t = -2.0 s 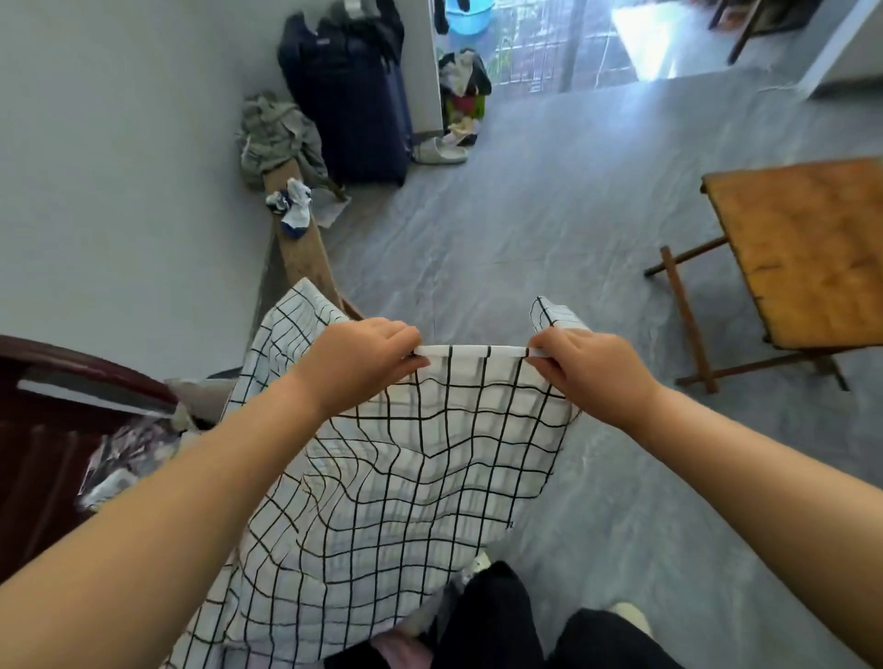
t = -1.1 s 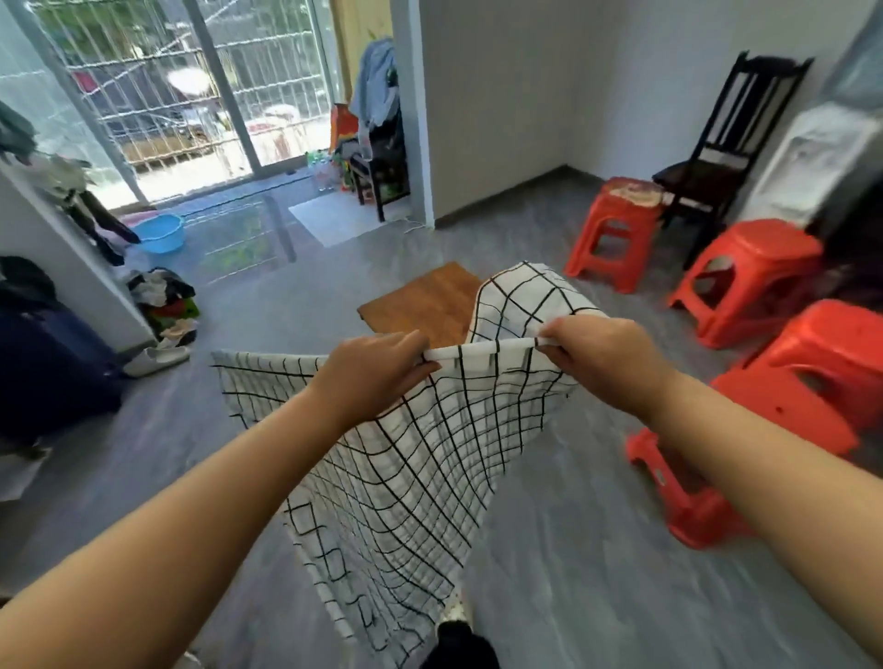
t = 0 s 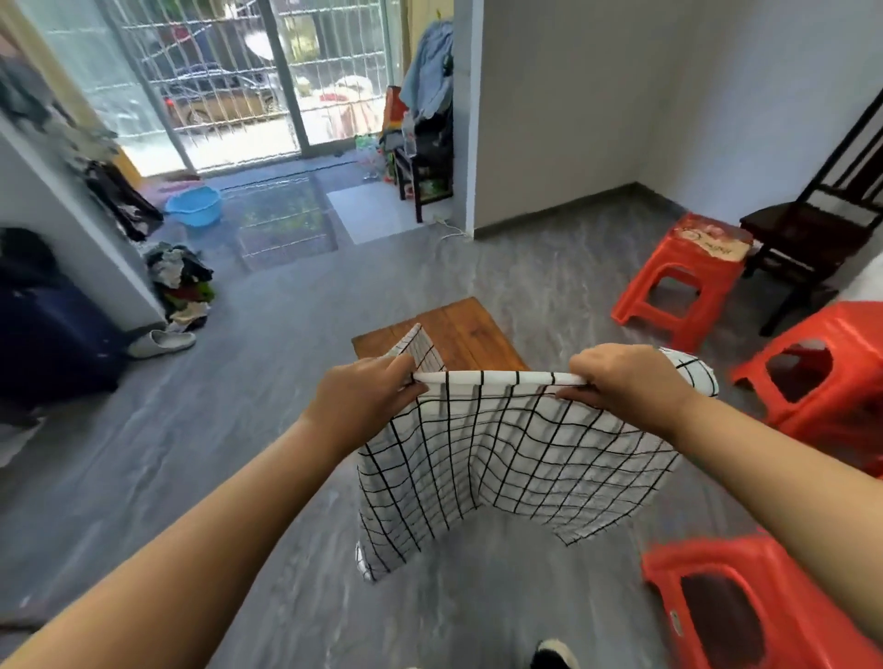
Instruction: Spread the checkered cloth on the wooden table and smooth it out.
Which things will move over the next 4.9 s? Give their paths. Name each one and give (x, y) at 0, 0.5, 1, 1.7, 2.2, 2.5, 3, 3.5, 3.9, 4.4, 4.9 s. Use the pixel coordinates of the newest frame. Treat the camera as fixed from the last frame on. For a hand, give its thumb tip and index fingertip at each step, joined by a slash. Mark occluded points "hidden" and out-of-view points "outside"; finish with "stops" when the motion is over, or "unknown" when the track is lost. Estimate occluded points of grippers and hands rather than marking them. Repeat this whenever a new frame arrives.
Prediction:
white checkered cloth: (497, 448) (489, 472) (544, 453) (506, 378) (485, 333) (484, 320) (468, 326) (455, 344) (445, 348) (441, 342) (447, 348)
left hand: (420, 387)/(396, 383) (380, 466)/(356, 479) (457, 443)/(434, 452) (462, 351)/(433, 356) (448, 301)/(424, 306) (440, 299)/(419, 297) (423, 293)/(403, 304) (417, 311)/(398, 317) (412, 315)/(395, 316) (409, 308)/(392, 309) (443, 335)/(439, 323)
right hand: (558, 389)/(587, 384) (514, 394)/(535, 371) (575, 377)/(600, 357) (548, 332)/(564, 317) (512, 297)/(527, 285) (501, 288)/(511, 275) (486, 288)/(490, 281) (482, 306)/(475, 302) (477, 302)/(470, 298) (467, 290)/(462, 289) (456, 323)/(455, 312)

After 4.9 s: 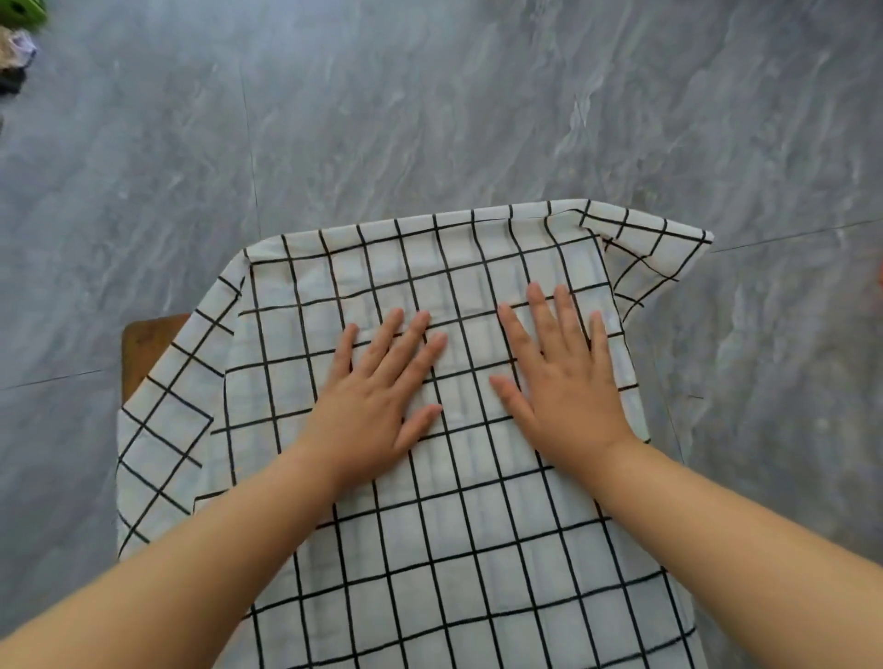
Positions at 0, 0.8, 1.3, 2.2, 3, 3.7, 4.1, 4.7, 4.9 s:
white checkered cloth: (435, 462) (411, 496) (404, 479) (404, 478) (414, 446) (391, 477) (415, 485) (422, 520) (451, 522)
left hand: (437, 402)/(437, 334) (138, 448)/(90, 381) (147, 444)/(103, 386) (78, 446)/(40, 397) (39, 327)/outside (32, 576)/outside outside outside outside
right hand: (494, 369)/(508, 305) (241, 485)/(252, 406) (244, 483)/(246, 405) (215, 491)/(238, 403) (220, 470)/(239, 391) (233, 471)/(238, 435) outside outside outside

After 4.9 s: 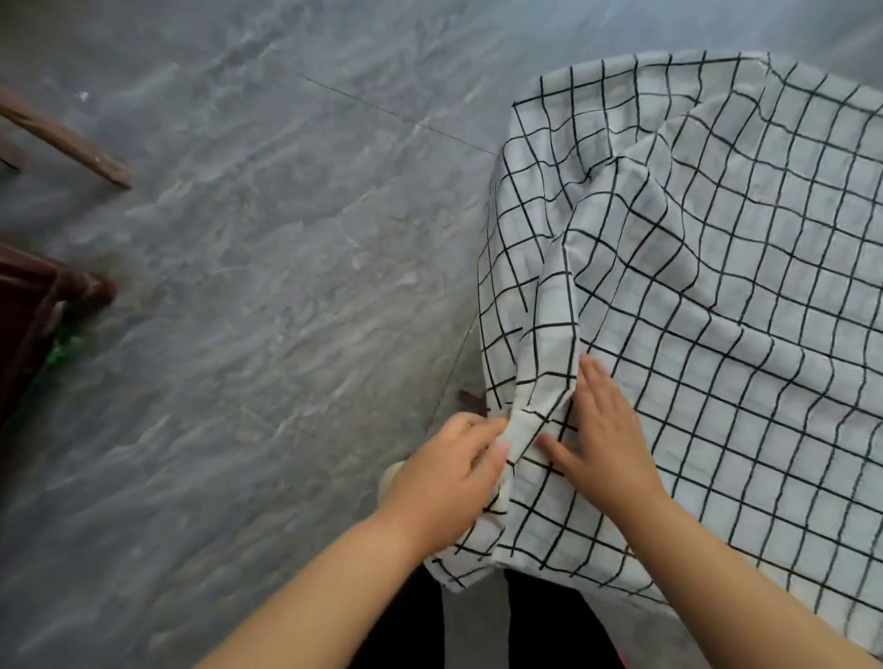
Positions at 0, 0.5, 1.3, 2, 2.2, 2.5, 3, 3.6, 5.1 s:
white checkered cloth: (704, 352) (701, 328) (703, 326) (639, 328) (622, 325) (598, 318) (704, 338) stops
left hand: (508, 437)/(516, 417) (529, 416)/(479, 379) (509, 368)/(491, 359) (399, 309)/(388, 279) (374, 290)/(363, 256) (328, 261)/(316, 224) (490, 358)/(490, 294) (619, 389)/(627, 311) outside
right hand: (534, 428)/(570, 355) (541, 433)/(568, 368) (553, 371)/(543, 337) (518, 388)/(515, 346) (490, 394)/(487, 344) (488, 396)/(500, 335) (516, 395)/(537, 341) (658, 362)/(699, 315) outside

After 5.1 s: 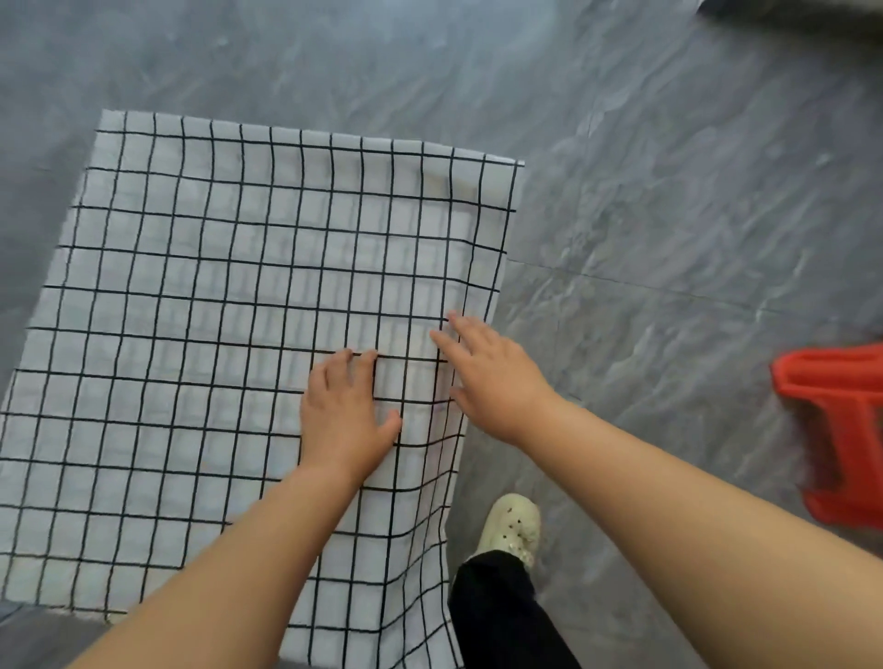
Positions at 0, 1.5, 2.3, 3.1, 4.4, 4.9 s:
white checkered cloth: (255, 379) (286, 360) (323, 337) (269, 361) stops
left hand: (395, 401)/(368, 344) (394, 161)/(398, 127) (468, 157)/(466, 164) (390, 232)/(338, 203) (220, 613)/(144, 643) (164, 589)/(104, 613)
right hand: (450, 380)/(433, 318) (475, 189)/(485, 191) (532, 212)/(538, 212) (439, 205)/(416, 166) (201, 571)/(143, 565) (134, 549)/(72, 555)

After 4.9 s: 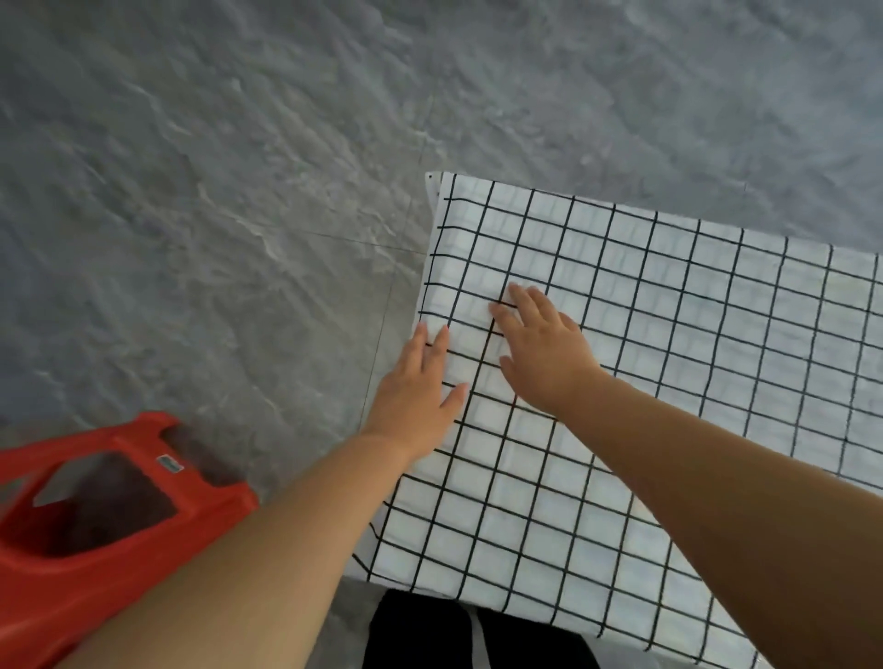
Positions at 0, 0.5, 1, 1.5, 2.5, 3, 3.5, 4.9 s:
white checkered cloth: (648, 421) (648, 421) (648, 421) (580, 403) (545, 380) (563, 385) (662, 420) (662, 420)
left hand: (465, 380)/(442, 323) (458, 320)/(437, 267) (413, 308)/(403, 300) (375, 290)/(416, 332) (344, 331)/(351, 333) (340, 330)/(347, 336) (600, 334)/(601, 269) (834, 322)/(832, 256)
right hand: (500, 348)/(494, 291) (470, 236)/(462, 185) (448, 223)/(448, 187) (444, 225)/(445, 188) (431, 261)/(443, 209) (459, 284)/(478, 231) (653, 304)/(682, 250) outside

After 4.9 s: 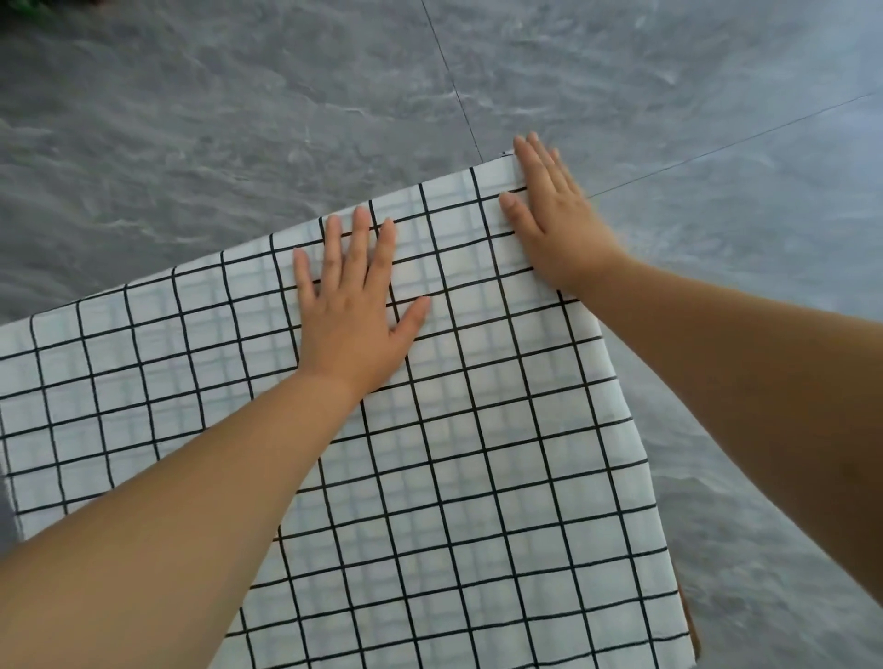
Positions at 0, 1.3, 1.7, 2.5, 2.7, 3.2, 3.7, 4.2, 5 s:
white checkered cloth: (352, 469) (373, 461) (380, 454) (355, 456) (348, 452) (336, 444) (336, 444) (336, 444) (363, 465)
left hand: (425, 293)/(385, 220) (537, 396)/(531, 312) (540, 397)/(534, 314) (536, 398)/(530, 314) (536, 400)/(531, 313) (528, 388)/(529, 309) (536, 434)/(536, 353) outside/(560, 609) outside/(584, 610)
right hand: (506, 191)/(519, 140) (610, 284)/(624, 330) (550, 331)/(580, 258) (514, 179)/(506, 150) (519, 168)/(495, 158) (558, 204)/(551, 190) (634, 523)/(623, 451) (699, 631)/(711, 590) (736, 613)/(735, 622)

